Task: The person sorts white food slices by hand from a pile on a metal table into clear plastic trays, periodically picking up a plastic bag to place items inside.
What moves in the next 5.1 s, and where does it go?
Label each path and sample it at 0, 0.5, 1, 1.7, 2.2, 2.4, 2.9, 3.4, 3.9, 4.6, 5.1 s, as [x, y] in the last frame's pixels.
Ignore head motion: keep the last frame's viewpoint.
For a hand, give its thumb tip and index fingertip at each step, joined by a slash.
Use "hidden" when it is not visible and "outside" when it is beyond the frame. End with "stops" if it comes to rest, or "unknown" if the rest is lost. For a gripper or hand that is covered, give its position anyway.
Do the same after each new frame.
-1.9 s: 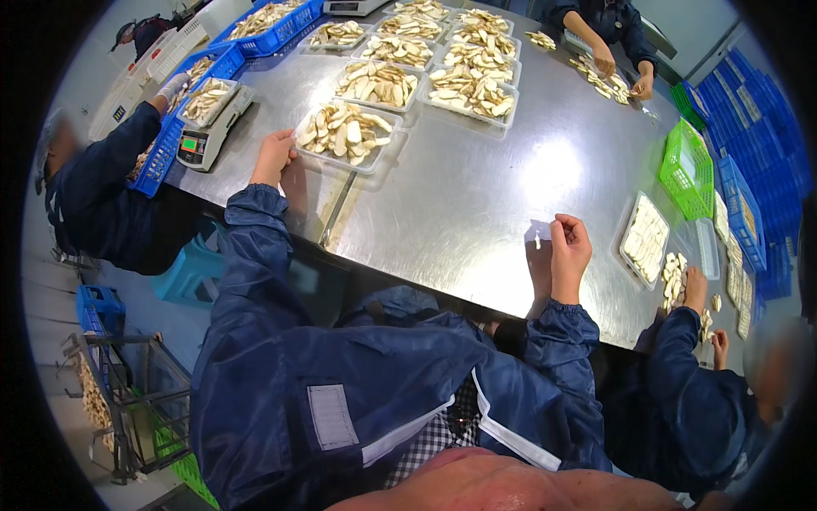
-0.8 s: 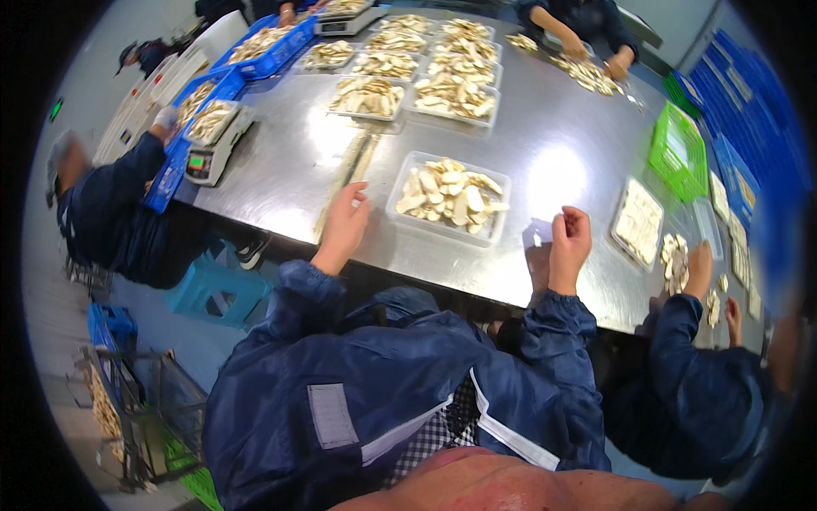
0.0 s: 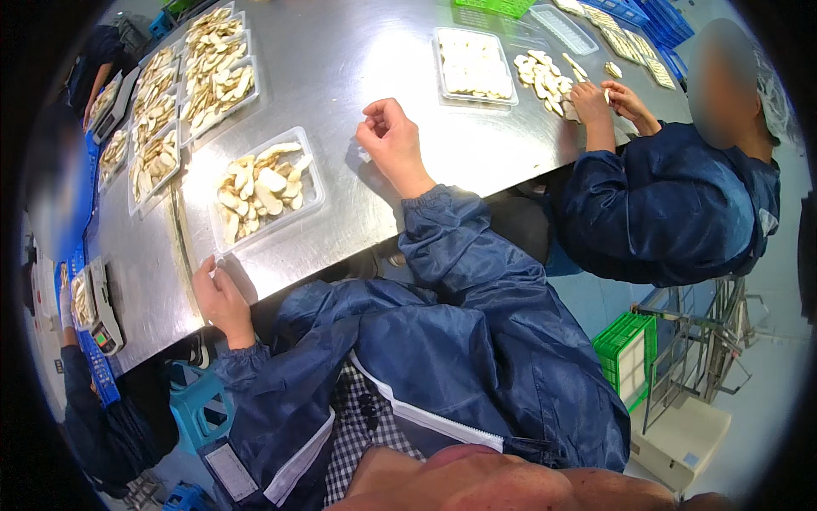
clear plastic tray: [266, 189] [266, 189] [266, 189] [266, 189] [266, 189] [266, 189] [266, 189] [266, 189] [269, 175] [264, 104] [257, 103]
pile of white food slices: [260, 188] [260, 188] [260, 188] [260, 188] [260, 188] [260, 188] [260, 188] [260, 188] [265, 174] [274, 125] [272, 134]
left hand: [216, 271]/[211, 257] [224, 266]/[220, 253] [220, 269]/[206, 253] [262, 274]/[270, 256] [264, 277]/[271, 261] [227, 281]/[239, 275] unknown
right hand: [361, 126]/[367, 115] [372, 125]/[379, 115] [333, 131]/[340, 112] [268, 278]/[245, 275] [338, 208]/[332, 192] [393, 184]/[391, 174] [397, 192]/[399, 187] [358, 160]/[357, 155] [326, 151]/[329, 153] [329, 80]/[334, 74] [331, 81]/[334, 70]

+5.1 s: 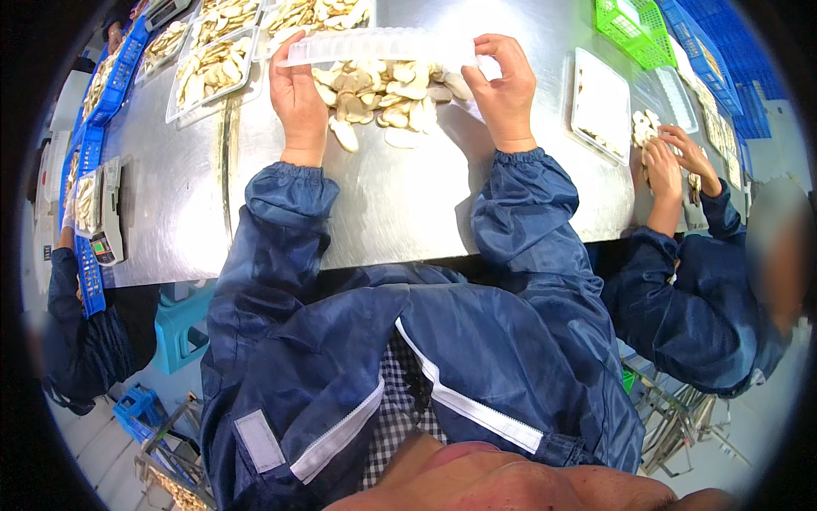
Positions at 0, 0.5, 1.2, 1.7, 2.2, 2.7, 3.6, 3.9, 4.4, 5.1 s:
clear plastic tray: [380, 49] [360, 217] [348, 224] [354, 227] [368, 226] stops
white food slice: [403, 138] [403, 138] [401, 131] [455, 145] hidden hidden hidden hidden hidden hidden
white food slice: hidden hidden hidden hidden [422, 109] [471, 149] [504, 165] [525, 129] hidden hidden
white food slice: hidden hidden hidden hidden hidden hidden hidden hidden [450, 96] [505, 124]
left hand: [299, 53]/[305, 35] [273, 198]/[279, 183] [279, 204]/[269, 178] [287, 198]/[278, 173] [254, 196]/[253, 182] [262, 209]/[264, 195] stops
right hand: [467, 59]/[477, 50] [455, 232]/[461, 225] [401, 136]/[413, 123] [467, 146]/[473, 147] [415, 116]/[435, 107] [483, 148]/[479, 151] [502, 167]/[514, 154] [516, 133]/[524, 119] [447, 95]/[446, 87] [514, 125]/[514, 112]

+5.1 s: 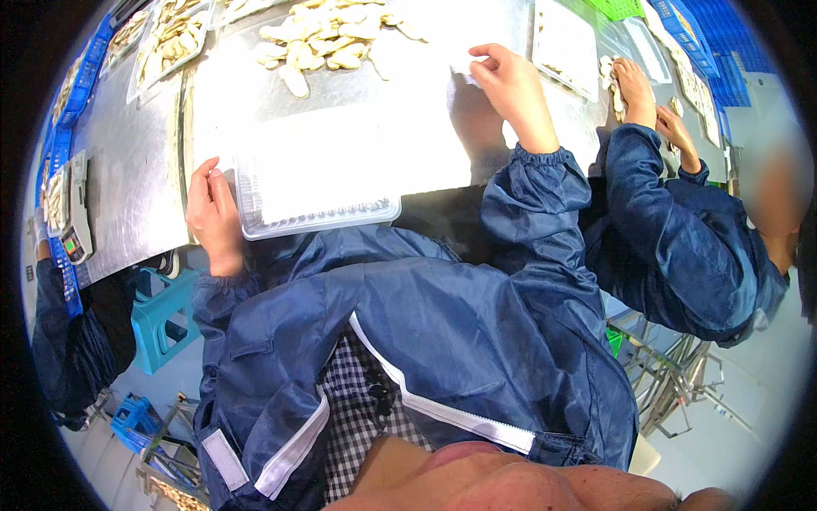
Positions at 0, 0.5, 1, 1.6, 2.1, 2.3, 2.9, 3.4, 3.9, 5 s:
long white food slice: [411, 31] [412, 28] [423, 63] [430, 113] [432, 121] [432, 121] [432, 121] [432, 121] hidden hidden
oval white food slice: hidden hidden hidden hidden [382, 35] [409, 88] [427, 130] stops
broad white food slice: hidden hidden hidden hidden hidden hidden [372, 27] [414, 82] [412, 93] [510, 73]
right hand: [472, 63]/[471, 52] [430, 35]/[438, 29] [441, 58]/[443, 57] [442, 105]/[452, 99] [388, 38]/[393, 25] [427, 87]/[433, 83] [366, 36]/[369, 27] [424, 81]/[427, 69] [412, 100]/[416, 82] [508, 78]/[514, 68]

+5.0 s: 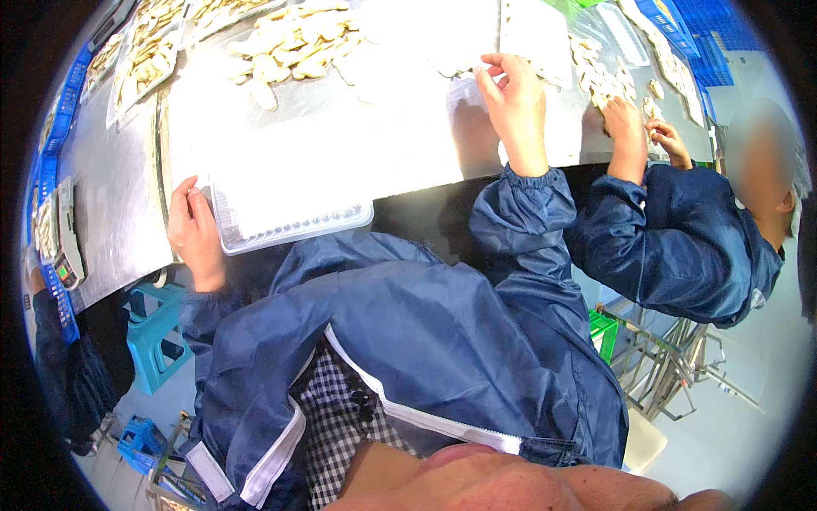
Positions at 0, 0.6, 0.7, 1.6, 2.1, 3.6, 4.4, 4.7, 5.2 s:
narrow white food slice: hidden hidden hidden [365, 39] [398, 112] [410, 110] stops
right hand: [476, 72]/[481, 61] [347, 92]/[353, 82] [341, 73]/[346, 66] [365, 39]/[366, 31] [407, 94]/[405, 91] [353, 39]/[362, 29] [417, 74]/[417, 73] [435, 84]/[431, 79] [492, 56]/[494, 56]

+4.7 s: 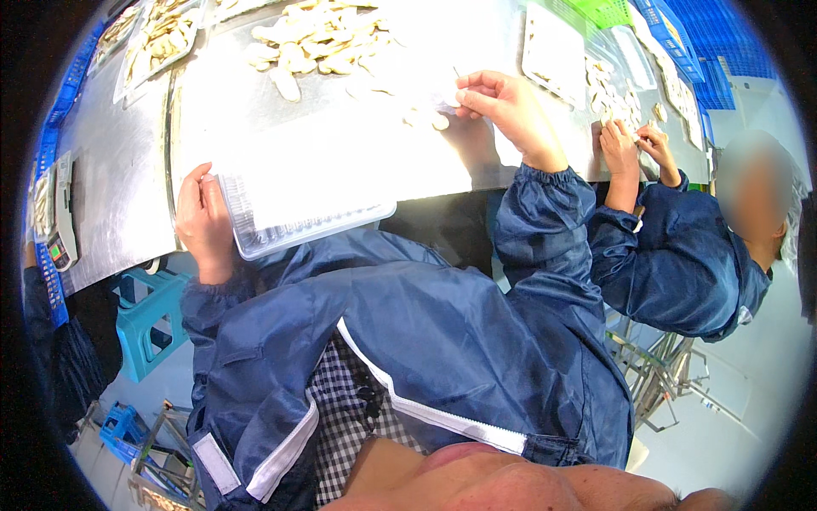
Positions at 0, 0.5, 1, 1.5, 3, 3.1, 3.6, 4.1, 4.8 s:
right hand: [458, 94]/[454, 88] [516, 74]/[516, 73] [443, 41]/[442, 38] [417, 124]/[431, 110] [435, 58]/[437, 51] [448, 93]/[445, 84] [394, 9]/outside [397, 27]/[402, 20] [403, 28]/[411, 26]

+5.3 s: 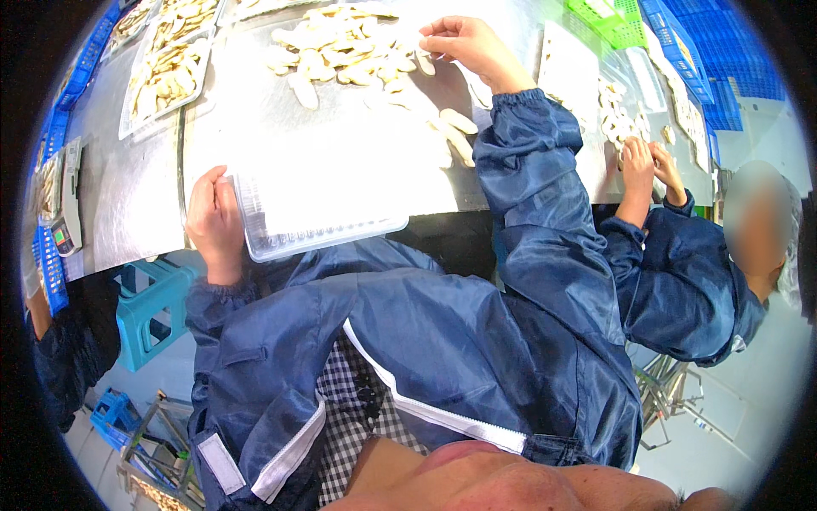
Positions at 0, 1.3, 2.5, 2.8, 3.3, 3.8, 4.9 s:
right hand: [420, 41]/[419, 38] [434, 71]/[429, 63] [368, 46]/[367, 40] [388, 40]/[391, 28] [386, 51]/[391, 41] [440, 104]/[439, 86] [366, 71]/[362, 57]

